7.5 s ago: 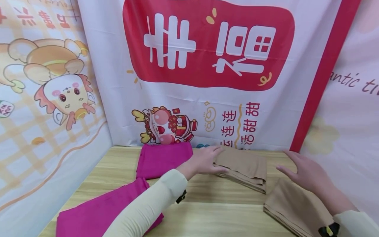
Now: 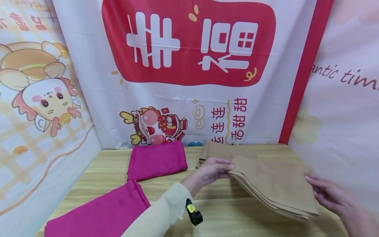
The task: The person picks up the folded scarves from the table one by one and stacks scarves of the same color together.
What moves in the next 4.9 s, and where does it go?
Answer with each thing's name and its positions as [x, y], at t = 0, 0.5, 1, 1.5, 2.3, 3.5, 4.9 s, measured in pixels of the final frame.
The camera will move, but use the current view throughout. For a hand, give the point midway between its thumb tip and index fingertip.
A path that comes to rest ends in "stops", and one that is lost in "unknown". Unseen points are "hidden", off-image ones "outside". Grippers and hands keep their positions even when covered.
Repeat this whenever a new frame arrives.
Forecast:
folded tan scarf: [274, 184] [261, 182] [252, 182] [243, 183] [241, 191] [242, 203] [238, 207]
left hand: [230, 166] [218, 165] [211, 167] [204, 172] [202, 184] [205, 201] [202, 219]

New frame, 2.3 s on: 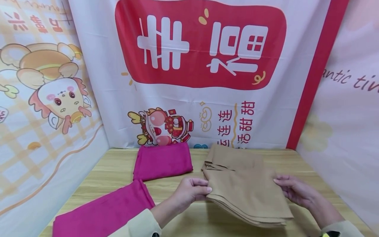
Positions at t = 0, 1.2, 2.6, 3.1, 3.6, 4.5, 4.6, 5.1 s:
folded tan scarf: [248, 195] [248, 208] [245, 212] stops
left hand: [208, 186] [211, 204] [207, 221] [206, 226] [205, 225] [201, 217] [200, 213] [198, 188]
right hand: [272, 180] [272, 194] [272, 201] [271, 201] [271, 199] [277, 193] [279, 190] [277, 177]

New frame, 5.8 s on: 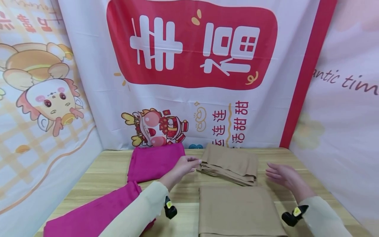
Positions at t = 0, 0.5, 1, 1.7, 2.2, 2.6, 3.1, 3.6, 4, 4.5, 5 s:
left hand: [198, 159] [201, 153] [201, 154] [205, 158] [204, 159] [203, 157] [202, 158] [202, 158] [203, 157] [203, 155] [203, 153]
right hand: [265, 166] [258, 164] [253, 165] [250, 168] [250, 167] [250, 167] [250, 168] [250, 167] [250, 167] [251, 164] [251, 160]

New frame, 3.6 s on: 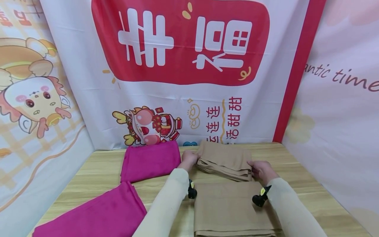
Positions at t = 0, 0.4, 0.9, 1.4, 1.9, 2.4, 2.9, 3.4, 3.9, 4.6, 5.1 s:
folded tan scarf with uneven edges: [224, 159] [225, 160] [225, 160] [224, 160] [224, 161] [225, 162] [227, 162] [230, 163] [232, 164] [235, 168] [237, 175]
left hand: [196, 156] [197, 154] [198, 152] [198, 151] [195, 150] [196, 151] [196, 151] [197, 152] [198, 154] [201, 160] [202, 169]
right hand: [245, 163] [245, 163] [245, 160] [245, 156] [246, 156] [247, 155] [248, 154] [250, 152] [253, 153] [258, 156] [261, 163]

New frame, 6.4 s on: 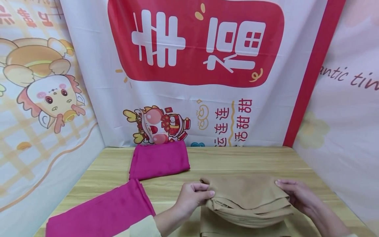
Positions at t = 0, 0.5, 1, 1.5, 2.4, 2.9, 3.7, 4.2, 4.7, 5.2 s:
folded tan scarf with uneven edges: [246, 196] [246, 200] [244, 203] stops
left hand: [210, 190] [209, 197] [208, 203] [208, 212] [204, 216] [203, 217] [200, 213] [192, 199] [174, 190] [146, 185]
right hand: [272, 183] [274, 190] [273, 195] [274, 199] [277, 201] [276, 201] [281, 194] [275, 179] [245, 168] [216, 169]

